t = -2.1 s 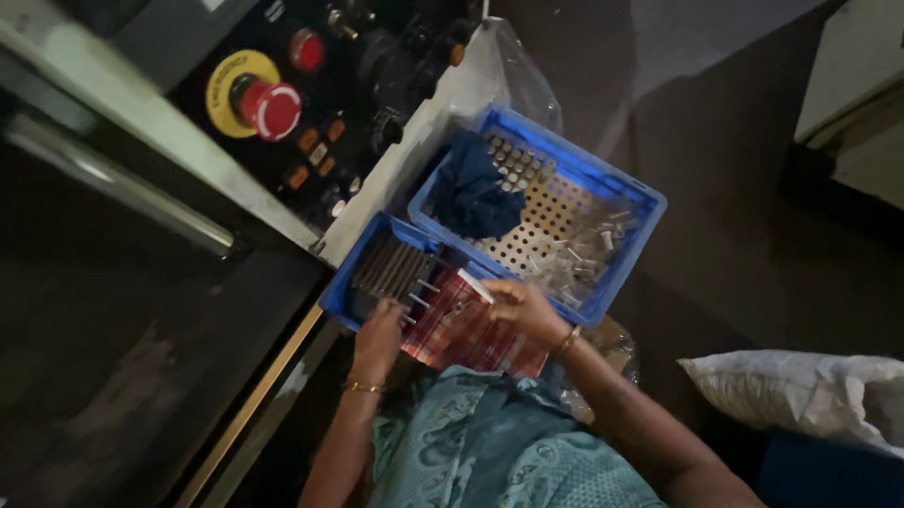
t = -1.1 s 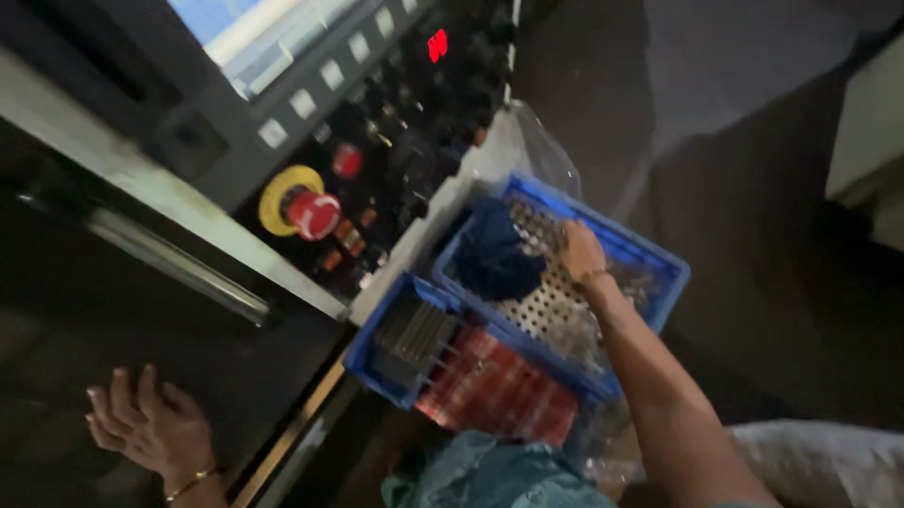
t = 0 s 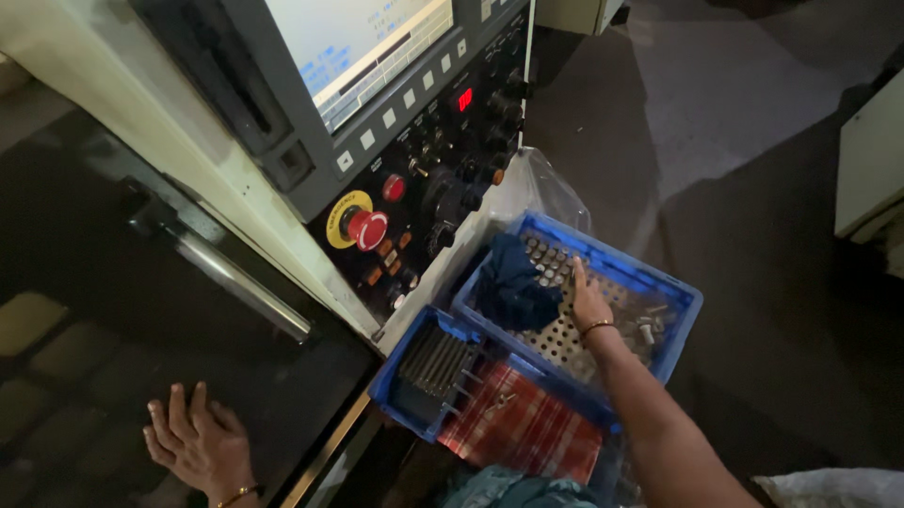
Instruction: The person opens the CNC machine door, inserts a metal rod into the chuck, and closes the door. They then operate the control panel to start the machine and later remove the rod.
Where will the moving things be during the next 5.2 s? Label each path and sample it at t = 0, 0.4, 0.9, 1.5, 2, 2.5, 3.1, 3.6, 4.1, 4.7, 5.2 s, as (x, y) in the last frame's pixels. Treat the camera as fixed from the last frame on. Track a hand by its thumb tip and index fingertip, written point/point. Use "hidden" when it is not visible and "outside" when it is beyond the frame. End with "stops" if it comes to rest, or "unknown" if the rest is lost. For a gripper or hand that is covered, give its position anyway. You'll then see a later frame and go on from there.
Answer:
right hand: (582, 295)/(579, 256) (582, 295)/(577, 255) (585, 293)/(576, 256) (584, 298)/(578, 260) (582, 299)/(579, 263) (583, 297)/(577, 266) (578, 306)/(568, 286) (573, 305)/(565, 285) (567, 271)/(571, 270) (484, 15)/outside (495, 24)/outside

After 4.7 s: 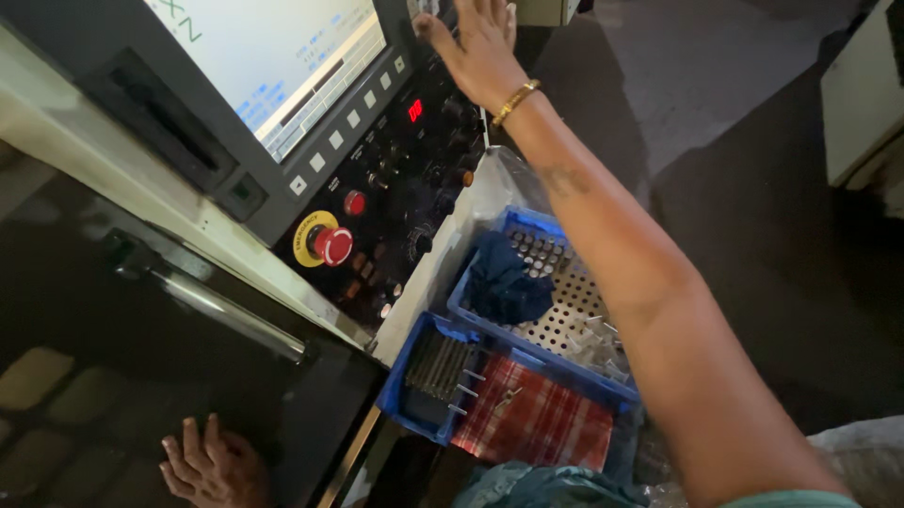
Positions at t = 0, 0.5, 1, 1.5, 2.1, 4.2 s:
right hand: (428, 26)/outside (438, 33)/outside (445, 87)/(447, 28) (450, 84)/(444, 29) (453, 84)/(446, 30) unknown

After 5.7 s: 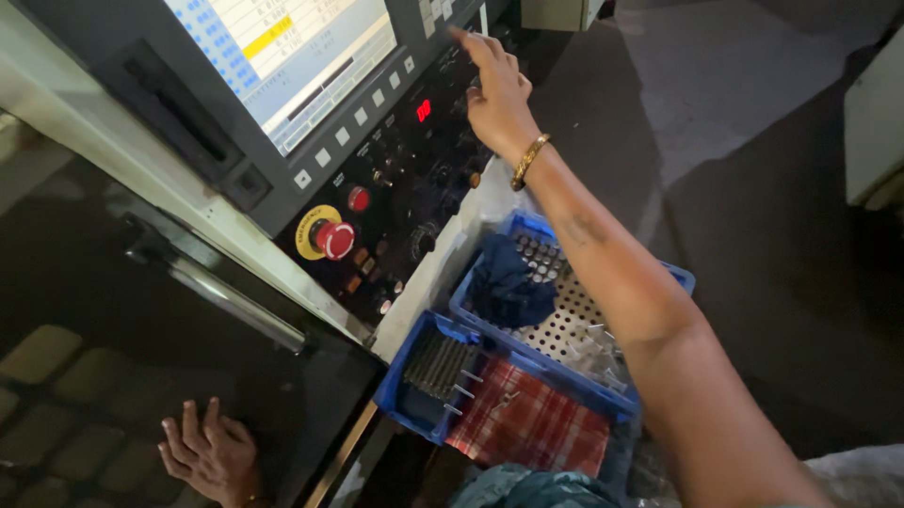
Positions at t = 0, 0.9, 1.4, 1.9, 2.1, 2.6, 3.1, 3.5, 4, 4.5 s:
right hand: (479, 95)/(454, 37) (482, 102)/(454, 14) (491, 98)/(454, 12) (491, 99)/(453, 12) (497, 97)/(454, 13) (501, 60)/(459, 16) (484, 28)/outside (485, 24)/outside (478, 12)/outside (496, 11)/outside

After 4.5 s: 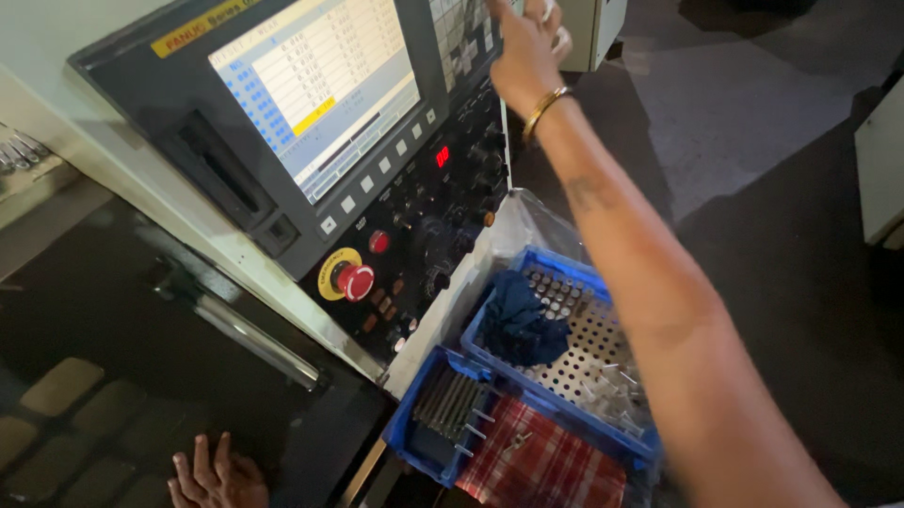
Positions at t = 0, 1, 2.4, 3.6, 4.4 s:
dark blue cloth rag: (520, 323) (520, 323) (520, 323) (481, 413) (470, 423)
left hand: (231, 455)/(225, 437) (232, 450)/(228, 437) (230, 456)/(225, 443) (503, 453)/(499, 413) (482, 453)/(494, 436)
right hand: (512, 63)/(492, 3) (456, 201)/(408, 146) (508, 293)/(479, 286) (532, 429)/(509, 397) (466, 488)/(461, 450)

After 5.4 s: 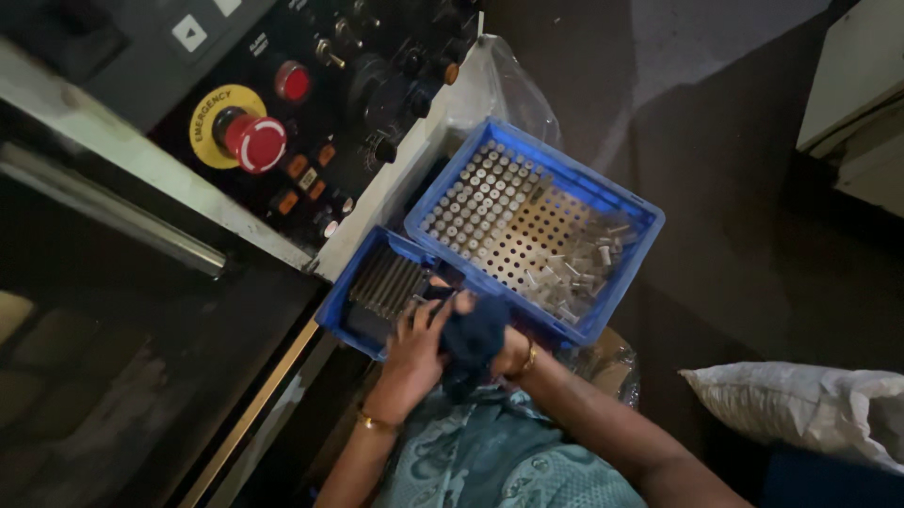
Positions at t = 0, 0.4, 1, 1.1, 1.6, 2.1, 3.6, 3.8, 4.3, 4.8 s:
dark blue cloth rag: (473, 336) (484, 213) (463, 210) stops
left hand: (451, 352)/(442, 305) (423, 363)/(422, 336) (412, 381)/(406, 353) (416, 378)/(412, 350) (419, 388)/(412, 361) (416, 392)/(409, 361) (384, 287)/(362, 292) (381, 283)/(368, 279) (373, 307)/(377, 308) (430, 413)/(411, 399)
right hand: (467, 328)/(436, 308) (469, 180)/(459, 177) (572, 222)/(572, 215) (578, 229)/(579, 223) (553, 201)/(546, 189) (540, 195)/(538, 187) (529, 251)/(525, 239) (529, 253)/(522, 241) (457, 311)/(449, 295) (436, 412)/(425, 401)

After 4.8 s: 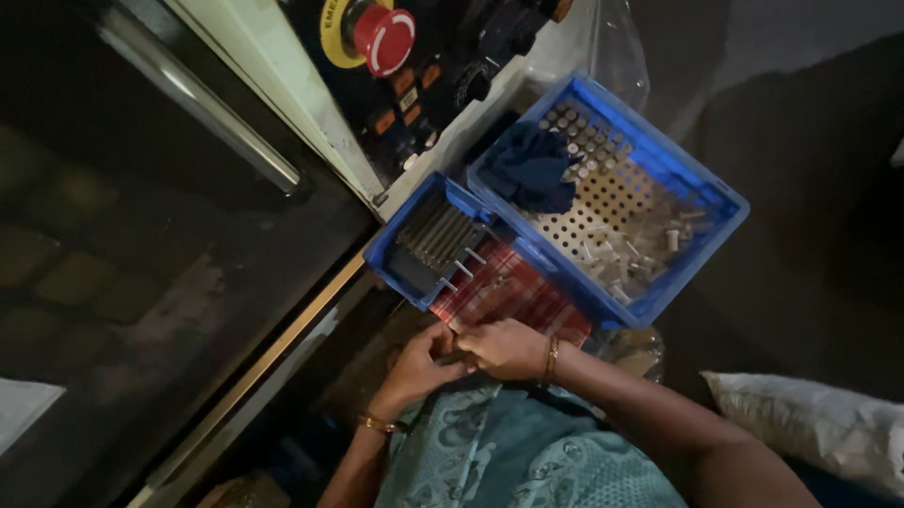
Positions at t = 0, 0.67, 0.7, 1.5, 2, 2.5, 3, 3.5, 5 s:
left hand: (465, 365)/(448, 348) (391, 323)/(394, 346) (394, 322)/(400, 345) (411, 324)/(423, 340) (410, 328)/(422, 343) (414, 327)/(426, 341) (417, 326)/(427, 339) (417, 326)/(427, 341) (433, 310)/(438, 325)
right hand: (472, 366)/(461, 353) (499, 314)/(497, 306) (496, 308)/(495, 300) (530, 303)/(521, 294) (506, 298)/(510, 294) (505, 295)/(508, 290) (512, 304)/(510, 302) (491, 292)/(492, 275) (500, 319)/(502, 311)

